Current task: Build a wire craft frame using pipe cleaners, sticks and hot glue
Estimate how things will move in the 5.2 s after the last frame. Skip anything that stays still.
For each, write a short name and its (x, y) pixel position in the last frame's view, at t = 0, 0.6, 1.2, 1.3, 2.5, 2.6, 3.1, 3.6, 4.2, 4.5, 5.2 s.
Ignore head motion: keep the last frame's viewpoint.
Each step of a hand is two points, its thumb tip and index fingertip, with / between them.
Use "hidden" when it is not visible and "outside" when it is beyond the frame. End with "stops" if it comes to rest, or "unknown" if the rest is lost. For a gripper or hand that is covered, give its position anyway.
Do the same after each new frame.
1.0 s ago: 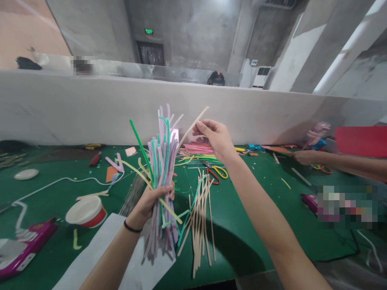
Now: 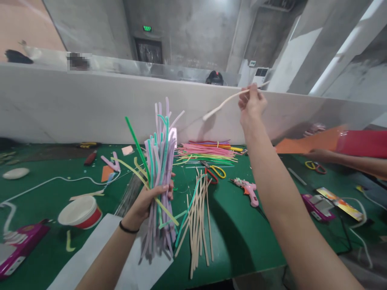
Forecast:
pale pink pipe cleaner: (235, 95) (201, 142) hidden hidden hidden hidden hidden hidden hidden hidden hidden
small bunch of beige pipe cleaners: hidden hidden hidden hidden (163, 167) (161, 167) (164, 168) (164, 169) (169, 170) (178, 154) (237, 181)
left hand: (170, 187)/(173, 175) (166, 177)/(172, 176) (163, 184)/(162, 185) unknown
right hand: (252, 84)/(244, 90) (192, 135)/(193, 132) (171, 172)/(165, 167) (174, 168)/(170, 162) (168, 164)/(170, 158) (166, 164)/(172, 157) (163, 164)/(171, 157) (161, 162)/(165, 160) (166, 154)/(168, 156) (185, 118)/(183, 120) (232, 132)/(229, 137)

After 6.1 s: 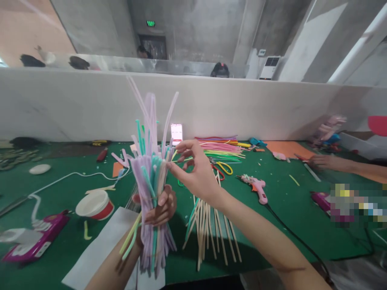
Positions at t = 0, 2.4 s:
left hand: (164, 182)/(172, 181) (137, 213)/(168, 207)

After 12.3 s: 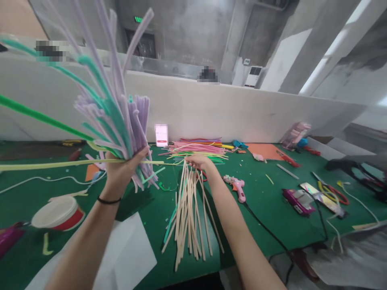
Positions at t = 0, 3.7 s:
right hand: (183, 158)/(185, 161) (189, 144)/(191, 142)

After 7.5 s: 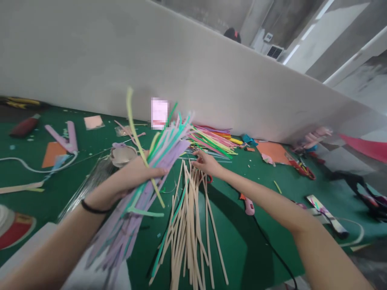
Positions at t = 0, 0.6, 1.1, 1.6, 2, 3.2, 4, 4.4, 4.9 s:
bundle of lilac and green pipe cleaners: (145, 181) (161, 187) (214, 117) (203, 130) (205, 131) (204, 128) (219, 113) stops
bunch of pink, red and yellow pipe cleaners: (209, 141) (209, 141) (209, 141) (209, 141) (209, 141) (197, 136) (210, 116) stops
left hand: (169, 170)/(166, 159) (180, 178)/(183, 155) (176, 140)/(175, 139) (165, 136)/(167, 132) (167, 135)/(166, 134) (146, 145)/(146, 144) (179, 131)/(177, 133) (184, 133)/(182, 134) (185, 125)/(185, 123)
right hand: (192, 164)/(193, 156) (168, 155)/(165, 154) (200, 112)/(202, 106) (190, 137)/(192, 120) (199, 133)/(199, 131) (202, 132)/(199, 127) (213, 115)/(214, 111) stops

